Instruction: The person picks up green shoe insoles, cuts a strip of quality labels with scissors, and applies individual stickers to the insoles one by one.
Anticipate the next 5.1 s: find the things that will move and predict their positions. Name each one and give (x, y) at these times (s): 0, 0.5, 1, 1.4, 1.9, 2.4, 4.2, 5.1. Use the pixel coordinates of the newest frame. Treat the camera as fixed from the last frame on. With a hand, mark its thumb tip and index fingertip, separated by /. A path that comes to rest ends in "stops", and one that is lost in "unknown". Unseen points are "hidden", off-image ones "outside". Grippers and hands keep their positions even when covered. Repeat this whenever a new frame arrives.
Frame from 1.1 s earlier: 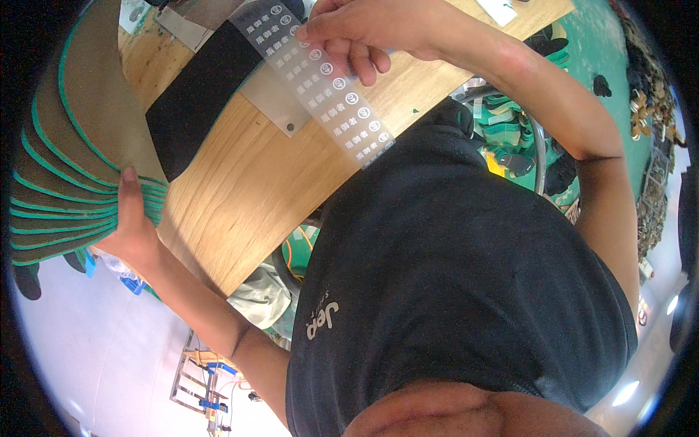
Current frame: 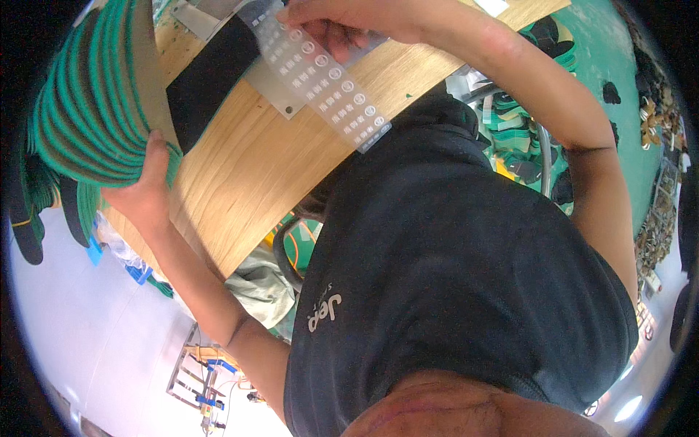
stack of green insoles: (100, 109) (150, 108) (150, 108) (150, 108) (150, 108) (150, 108) (150, 108) (185, 151)
single black-topped insole: (213, 79) (213, 79) (213, 79) (213, 79) (213, 79) (213, 79) (213, 79) (190, 137)
clear strip of white labels: (317, 79) (368, 60) (285, 123) (310, 95) (318, 76) (354, 88) (412, 97) (401, 20)
black scissors: hidden hidden hidden hidden (489, 64) (482, 82) outside outside
left hand: (156, 131)/(133, 129) (173, 114)/(89, 118) (278, 88)/(284, 80) (297, 54)/(310, 43) (339, 25)/outside (396, 39)/outside (444, 84)/outside (199, 191)/(148, 170)
right hand: (291, 11)/(314, 34) outside/(395, 21) outside outside (535, 126)/(474, 79) (518, 148)/(474, 99) (534, 132)/(554, 52) (229, 39)/outside

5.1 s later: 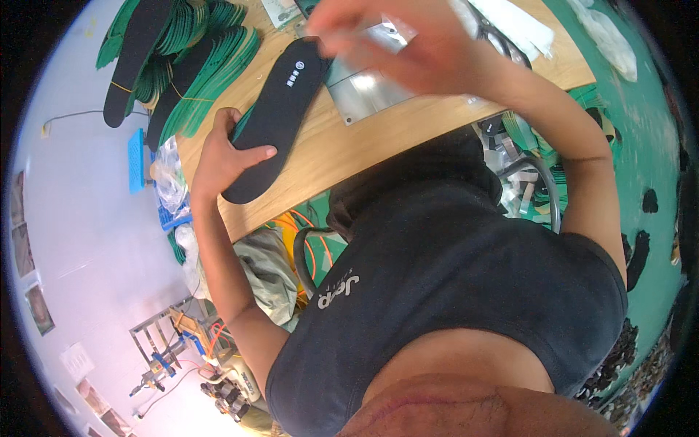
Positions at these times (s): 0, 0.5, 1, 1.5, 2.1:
stack of green insoles: (273, 122) (295, 143) (303, 142) outside outside
single black-topped insole: (278, 118) (303, 163) (300, 165) outside outside
clear strip of white labels: (442, 79) (442, 48) stops
rubber-banded bundle of green insoles: (151, 46) (151, 46) (151, 46) (151, 46) (134, 59)
left hand: (271, 149)/(243, 117) (276, 186)/(231, 152) (260, 172)/(223, 119) (104, 63)/(105, 61) (122, 53)/(113, 55)
right hand: (341, 46)/(319, 14) (318, 160)/(294, 114) (316, 167)/(297, 128) outside outside

